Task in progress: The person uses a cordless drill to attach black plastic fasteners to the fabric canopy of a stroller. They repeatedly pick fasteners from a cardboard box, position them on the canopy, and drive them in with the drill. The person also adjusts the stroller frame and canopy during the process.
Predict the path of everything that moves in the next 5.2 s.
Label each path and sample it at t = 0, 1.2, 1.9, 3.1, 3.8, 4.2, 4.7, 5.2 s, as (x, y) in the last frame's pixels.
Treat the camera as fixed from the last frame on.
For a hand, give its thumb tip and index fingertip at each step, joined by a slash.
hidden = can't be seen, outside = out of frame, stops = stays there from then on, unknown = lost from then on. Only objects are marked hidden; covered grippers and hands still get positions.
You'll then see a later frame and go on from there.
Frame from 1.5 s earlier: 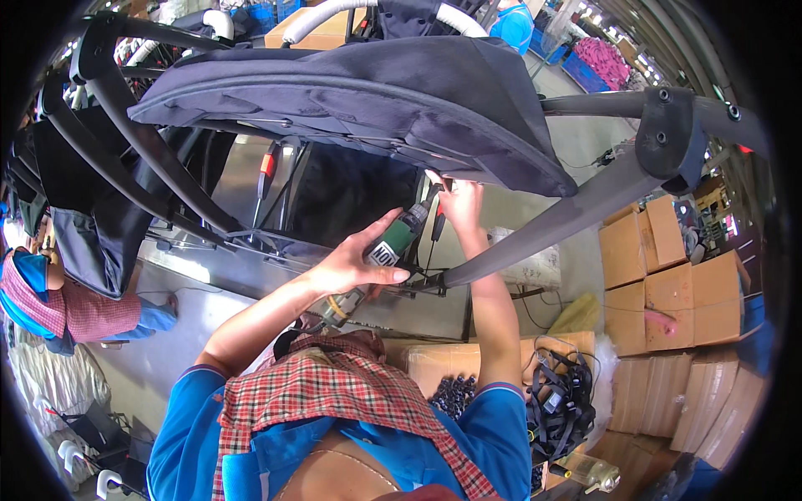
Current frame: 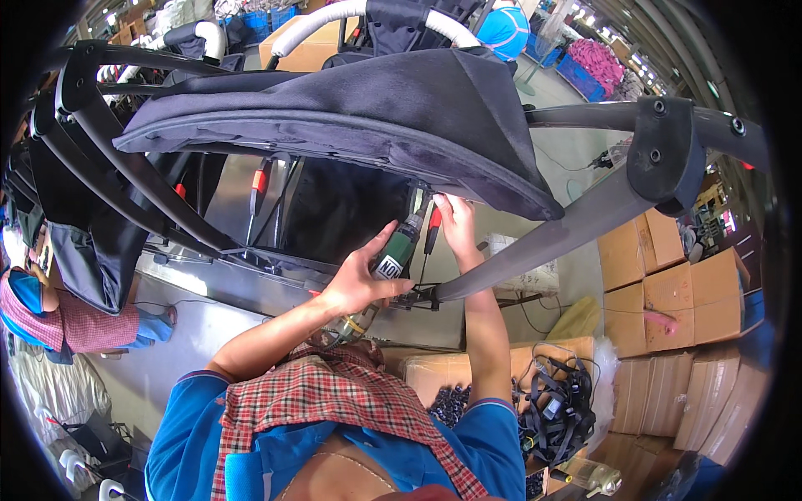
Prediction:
green electric drill: (390, 266) (310, 314) (245, 222) (306, 387) (379, 441) (379, 441) (383, 445) (394, 451)
black stroller with white bar: (357, 175) (348, 186) (354, 173) (384, 300) stops
left hand: (409, 287)/(395, 223) (308, 322)/(344, 261) (280, 175)/(283, 197) (321, 383)/(326, 378) (391, 456)/(402, 427) (394, 456)/(403, 428) (395, 461)/(404, 432) (398, 474)/(417, 438)
right hand: (438, 196)/(438, 185) (430, 224)/(444, 211) (458, 198)/(449, 205) (479, 434)/(481, 430) (488, 431)/(490, 431) (489, 431)/(491, 430) (496, 429)/(498, 428) (465, 438)/(462, 433)

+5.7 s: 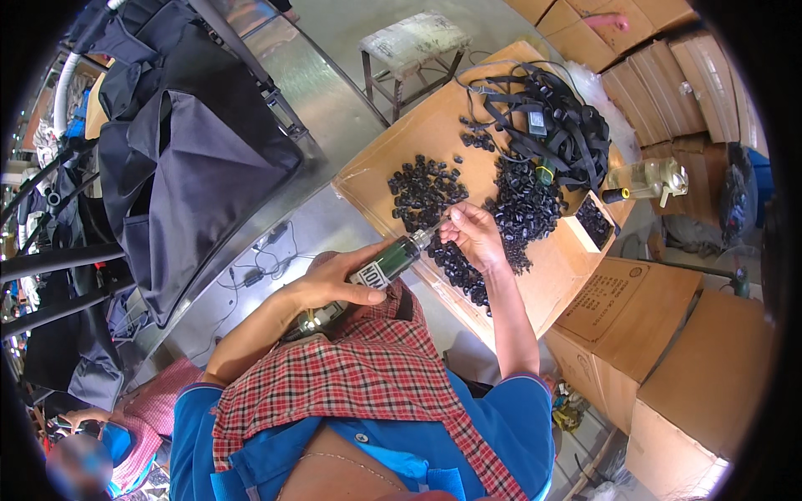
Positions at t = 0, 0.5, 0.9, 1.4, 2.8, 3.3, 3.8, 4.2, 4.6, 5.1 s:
green electric drill: (368, 277) (373, 283) (373, 291) (358, 281) (111, 352) (96, 329) (90, 322) (84, 312) (71, 309) (47, 297)
black stroller with white bar: (182, 150) (182, 150) (182, 150) (182, 150) (235, 111) (234, 92) (198, 90) (61, 208) (38, 245) (39, 241)
small black plastic fastener: hidden hidden hidden hidden (79, 276) (60, 254) (53, 250) (46, 242) (27, 239) hidden
left hand: (383, 301)/(392, 246) (389, 308)/(403, 252) (390, 314)/(401, 264) (368, 300)/(385, 246) (121, 396)/(111, 311) (100, 369)/(98, 287) (95, 363)/(91, 283) (92, 353)/(83, 277) (76, 349)/(71, 269) (56, 326)/(30, 251)
right hand: (455, 211)/(446, 213) (458, 219)/(449, 222) (452, 237)/(445, 241) (478, 215)/(473, 208) (207, 110)/(221, 65) (216, 94)/(222, 84) (173, 43)/(178, 27) unknown

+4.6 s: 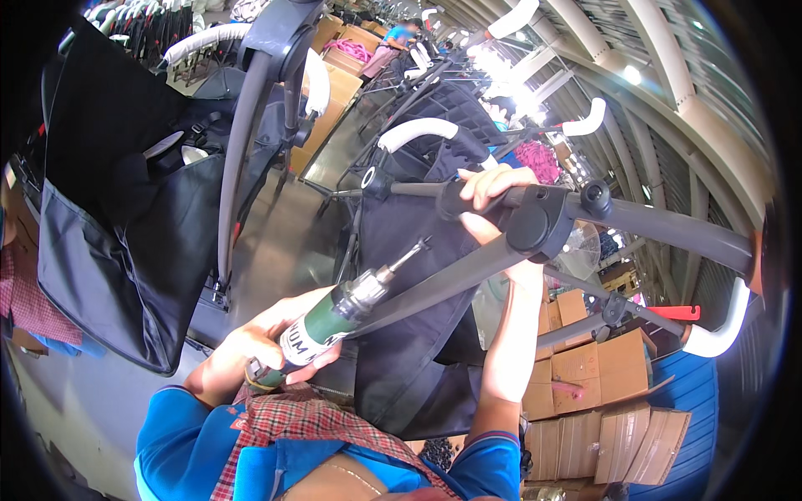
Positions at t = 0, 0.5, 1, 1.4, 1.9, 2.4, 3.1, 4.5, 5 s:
green electric drill: (318, 328) (378, 317) (400, 325) (378, 321) (257, 406) (263, 412) (296, 363) (324, 422) (395, 464)
black stroller with white bar: (420, 276) (426, 280) (431, 278) (441, 296) (404, 275) (278, 240) (237, 309) stops
small black plastic fastener: (425, 242) (489, 216) (504, 210) hidden hidden hidden hidden hidden hidden
left hand: (279, 366)/(354, 305) (387, 376)/(406, 242) (422, 363)/(431, 250) (364, 343)/(405, 261) (251, 372)/(266, 383) (259, 381)/(278, 393) (307, 348)/(309, 348) (345, 419)/(339, 408) (415, 466)/(402, 451)
right hand: (466, 215)/(488, 179) (493, 209)/(505, 180) (496, 217)/(504, 182) (502, 245)/(515, 209) (467, 300)/(453, 294) (344, 266)/(356, 250) (361, 233)/(365, 233) (391, 406)/(407, 394) (439, 481)/(444, 480)

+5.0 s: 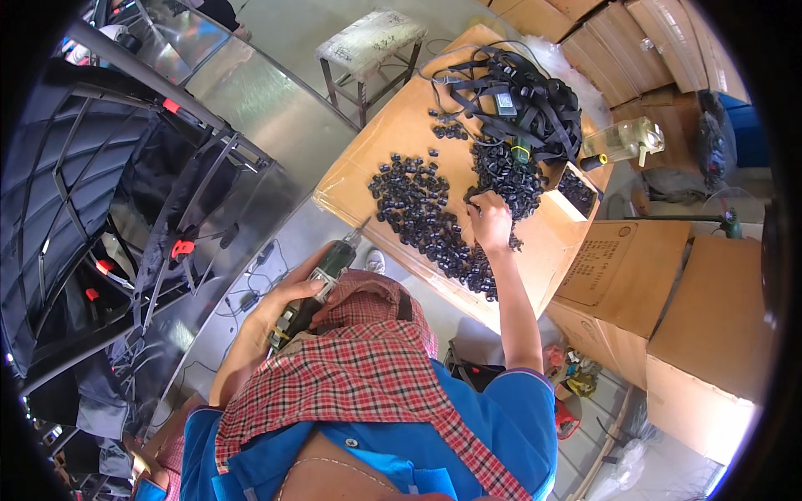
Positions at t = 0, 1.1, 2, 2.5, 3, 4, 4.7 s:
green electric drill: (313, 291) (366, 285) (370, 297) (357, 292) (269, 291) (143, 347) (148, 366)
black stroller with white bar: (125, 213) (125, 213) (125, 213) (125, 213) (125, 213) (101, 214) (78, 236)
small black plastic fastener: hidden hidden hidden hidden (320, 156) (90, 258) (94, 291)
left hand: (317, 285)/(336, 249) (376, 299)/(385, 248) (388, 315)/(393, 258) (365, 315)/(377, 242) (270, 319)/(282, 228) (135, 379)/(132, 284) (145, 393)/(132, 314)
right hand: (470, 207)/(474, 202) (458, 209)/(455, 204) (441, 226)/(435, 232) (468, 192)/(465, 182) (326, 164)/(319, 148) (175, 226)/(179, 216) (103, 270)/(109, 238)

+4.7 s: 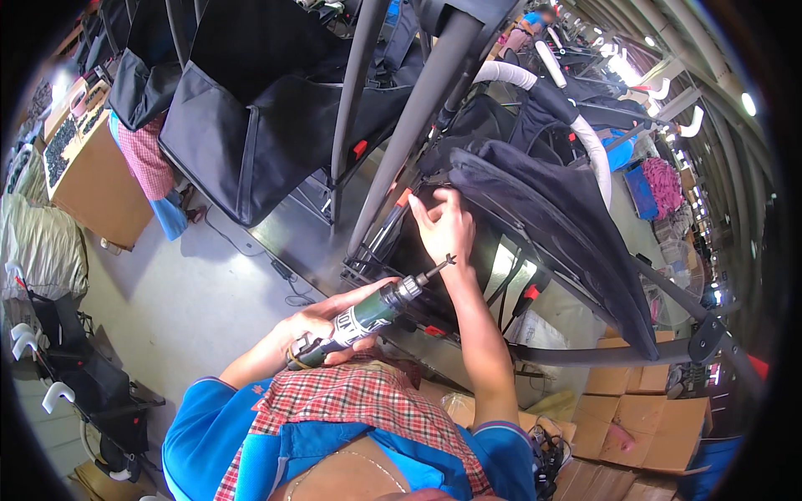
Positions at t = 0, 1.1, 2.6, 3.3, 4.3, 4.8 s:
green electric drill: (355, 324) (392, 264) (400, 255) (377, 303) (452, 468) (448, 481)
left hand: (330, 332)/(396, 283) (420, 276)/(400, 220) (416, 268)/(404, 212) (368, 309)/(403, 276) (460, 486)/(464, 456) (450, 500)/(462, 472)
right hand: (411, 198)/(436, 202) (433, 191)/(430, 193) (436, 186)/(432, 196) (463, 289)/(470, 283) (454, 480)/(457, 481) (467, 488)/(468, 482)

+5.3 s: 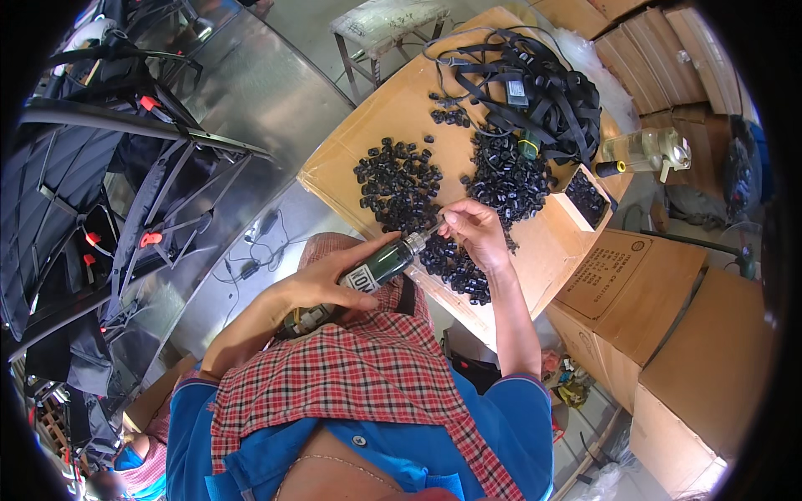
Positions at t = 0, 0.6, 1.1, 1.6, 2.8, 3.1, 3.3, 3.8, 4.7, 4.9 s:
green electric drill: (361, 279) (358, 288) (334, 279) (252, 270) (128, 247) (141, 187) (144, 182) (149, 176) (162, 166) (158, 169)
small black plastic fastener: hidden hidden hidden (325, 145) (105, 153) (116, 121) (118, 117) hidden hidden hidden
left hand: (377, 308)/(395, 230) (369, 316)/(394, 242) (341, 302)/(363, 223) (252, 296)/(275, 208) (121, 262)/(127, 195) (141, 180)/(135, 152) (143, 173)/(138, 149) (153, 166)/(140, 146) (169, 158)/(146, 139) (163, 161)/(145, 142)
right hand: (447, 215)/(441, 212) (454, 229)/(442, 224) (463, 171)/(463, 164) (332, 155)/(328, 137) (163, 86)/(157, 71) (141, 107)/(148, 89) (139, 111)/(149, 92) (166, 107)/(149, 91) (170, 84)/(169, 78) (172, 84)/(171, 80)

